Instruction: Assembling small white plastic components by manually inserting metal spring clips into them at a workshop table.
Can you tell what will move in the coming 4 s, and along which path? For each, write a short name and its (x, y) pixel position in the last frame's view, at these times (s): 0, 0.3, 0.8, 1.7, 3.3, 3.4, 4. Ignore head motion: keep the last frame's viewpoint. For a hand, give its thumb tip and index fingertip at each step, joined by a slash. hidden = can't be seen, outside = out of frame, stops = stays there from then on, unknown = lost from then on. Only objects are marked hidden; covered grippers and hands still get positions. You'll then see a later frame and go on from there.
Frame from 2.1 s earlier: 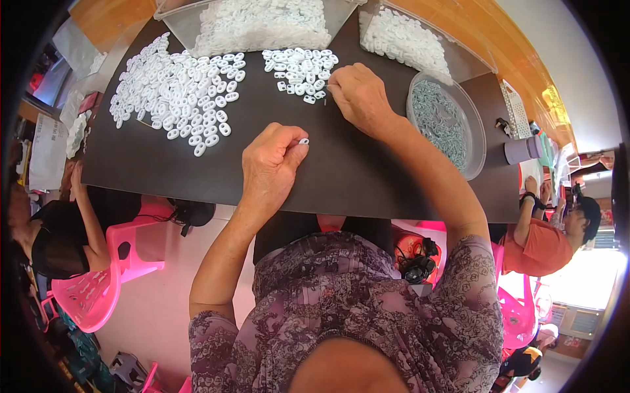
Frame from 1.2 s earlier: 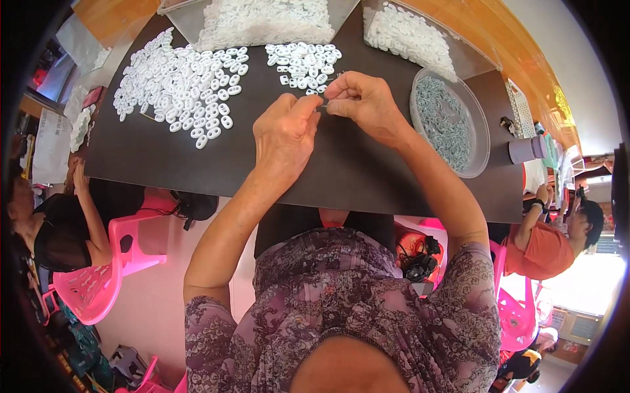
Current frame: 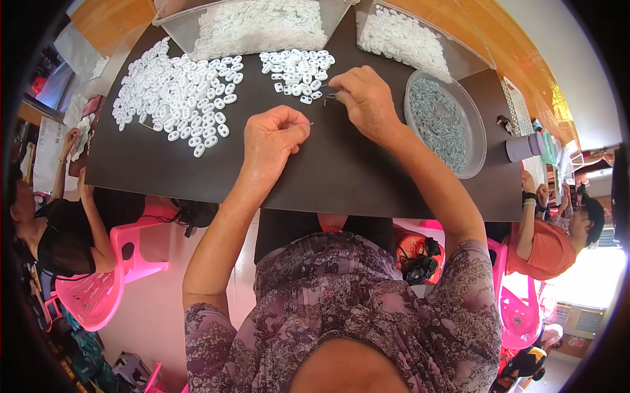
small white plastic insert: hidden hidden (307, 149) (306, 156) stops
small metal spring: (310, 123) (319, 140) (326, 144) (314, 156) (310, 162) stops
left hand: (308, 126)/(307, 128) (313, 143)/(313, 141) (312, 154)/(311, 141) (309, 156)/(310, 153) (306, 163)/(307, 160) (306, 164)/(307, 160) (303, 159)/(304, 155)
right hand: (341, 94)/(337, 86) (327, 145)/(326, 137) (331, 142)/(329, 142) (323, 150)/(321, 152) (318, 157)/(316, 157) stops

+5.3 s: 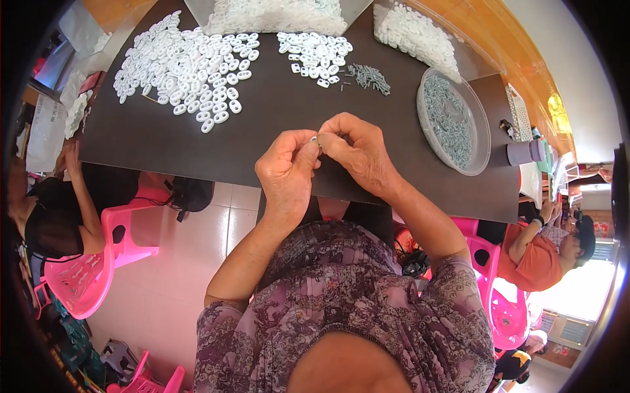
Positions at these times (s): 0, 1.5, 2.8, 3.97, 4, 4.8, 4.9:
small metal spring: (318, 140) (323, 138) (330, 134) hidden hidden hidden hidden
left hand: (316, 142)/(318, 139) (315, 143)/(315, 137) (321, 137)/(323, 133) (323, 148)/(322, 137) (323, 148)/(322, 137) (325, 144)/(321, 123) (326, 144)/(322, 123)
right hand: (326, 138)/(326, 139) (319, 67)/(314, 65) (345, 130)/(336, 122) (340, 132)/(334, 129) stops

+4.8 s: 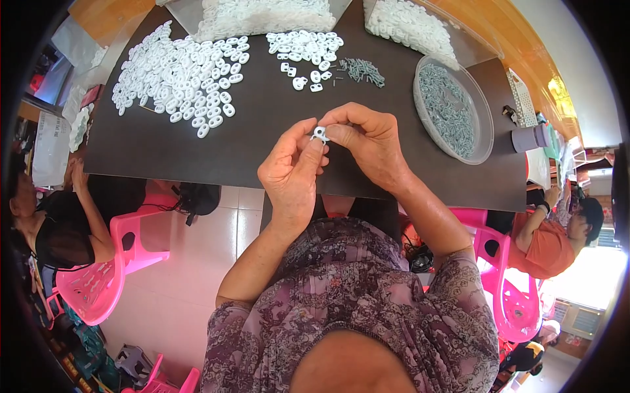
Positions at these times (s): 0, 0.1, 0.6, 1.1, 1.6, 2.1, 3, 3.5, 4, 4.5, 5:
small white plastic insert: (318, 140) (319, 139) (330, 140) (341, 145) (348, 148) (348, 149) (340, 161) (338, 156) stops
white oval two-hole plastic shell: (321, 133) (321, 132) (331, 131) (343, 139) (350, 141) (349, 144) (341, 150) (337, 148) stops
left hand: (318, 140)/(313, 120) (319, 140)/(314, 120) (322, 135)/(323, 119) (331, 144)/(332, 128) (339, 145)/(339, 127) (340, 151)/(338, 129) (336, 157)/(333, 133) (331, 153)/(328, 132) (323, 152)/(325, 135) stops
right hand: (331, 129)/(327, 126) (332, 130)/(327, 126) (337, 147)/(335, 126) (347, 151)/(350, 131) (350, 154)/(358, 131) (347, 154)/(359, 130) (350, 152)/(347, 135) (344, 158)/(342, 135) (334, 165)/(341, 136) (333, 160)/(341, 136) (331, 161)/(343, 139)

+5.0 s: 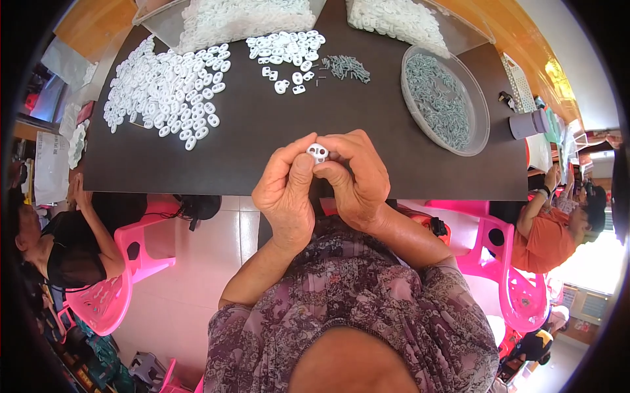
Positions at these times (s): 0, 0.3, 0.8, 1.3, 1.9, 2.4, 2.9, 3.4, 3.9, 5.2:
white oval two-hole plastic shell: (317, 151) (317, 157) (318, 163) (316, 161) (314, 149) outside hidden hidden hidden hidden
small white plastic insert: (298, 89) (298, 89) (298, 89) (298, 89) (298, 89) (298, 89) (298, 89) (297, 90) (310, 102) hidden
left hand: (304, 156)/(308, 140) (305, 164)/(308, 148) (305, 170)/(307, 154) (304, 162)/(307, 152) (300, 157)/(301, 135) outside outside (266, 128)/(270, 120) (302, 111)/(304, 100) (307, 128)/(304, 123)
right hand: (315, 164)/(325, 142) (316, 167)/(323, 146) (309, 173)/(322, 150) (310, 167)/(320, 153) (317, 155)/(323, 141) outside (359, 17)/(356, 10) (306, 97)/(308, 94) (342, 95)/(341, 89) (319, 84)/(323, 81)

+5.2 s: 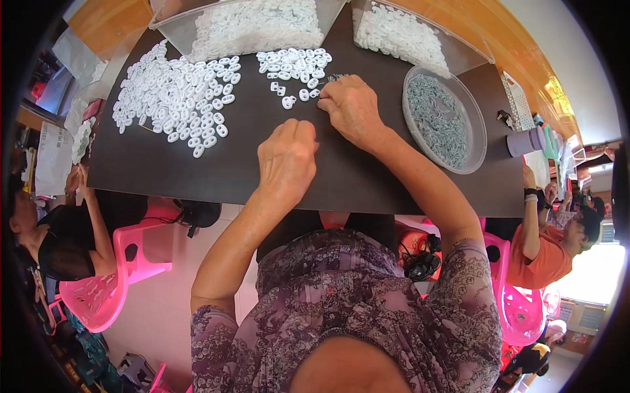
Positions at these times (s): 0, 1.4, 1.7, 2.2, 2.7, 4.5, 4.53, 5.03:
left hand: (311, 144)/(309, 138) (304, 159)/(304, 154) (302, 157)/(303, 153) (298, 156)/(302, 153) (300, 156)/(302, 151) (297, 158)/(303, 156) (298, 158)/(304, 156) (304, 165)/(305, 161)
right hand: (324, 101)/(328, 99) (314, 158)/(315, 148) (314, 156)/(315, 147) (313, 155)/(313, 143) (313, 157)/(313, 142) (319, 163)/(319, 149) stops

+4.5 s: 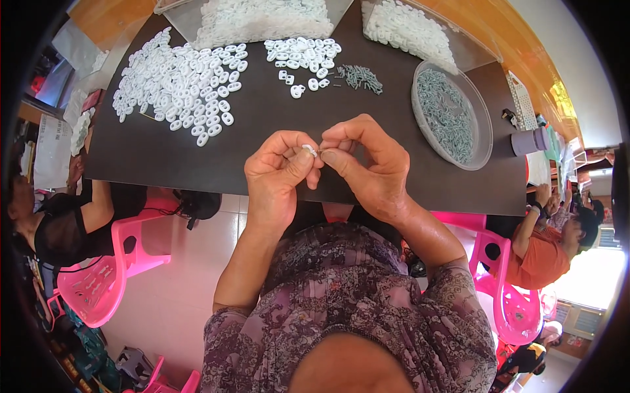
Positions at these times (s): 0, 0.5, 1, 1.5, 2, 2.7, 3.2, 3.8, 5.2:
small white plastic insert: (309, 149) (313, 153) (315, 155) (310, 145) (308, 144) (312, 149) (307, 144) (306, 147) (300, 139)
small metal spring: (320, 152) (321, 154) (321, 155) (318, 146) (316, 148) (317, 149) (316, 143) hidden (309, 135)
white oval two-hole plastic shell: (313, 84) (313, 84) (313, 84) (313, 84) (313, 84) (313, 84) (313, 84) (313, 84) (326, 124)
left hand: (308, 147)/(314, 146) (314, 155)/(315, 151) (318, 156)/(317, 155) (310, 147)/(314, 144) (307, 144)/(311, 139) (313, 150)/(315, 148) (306, 145)/(310, 141) (308, 150)/(311, 146) (301, 141)/(303, 134)
right hand: (330, 153)/(332, 138) (332, 154)/(333, 139) (329, 155)/(331, 150) (325, 150)/(324, 137) (323, 151)/(322, 137) (327, 148)/(325, 146) (324, 146)/(321, 140) (320, 145)/(324, 147) (331, 115)/(328, 116)

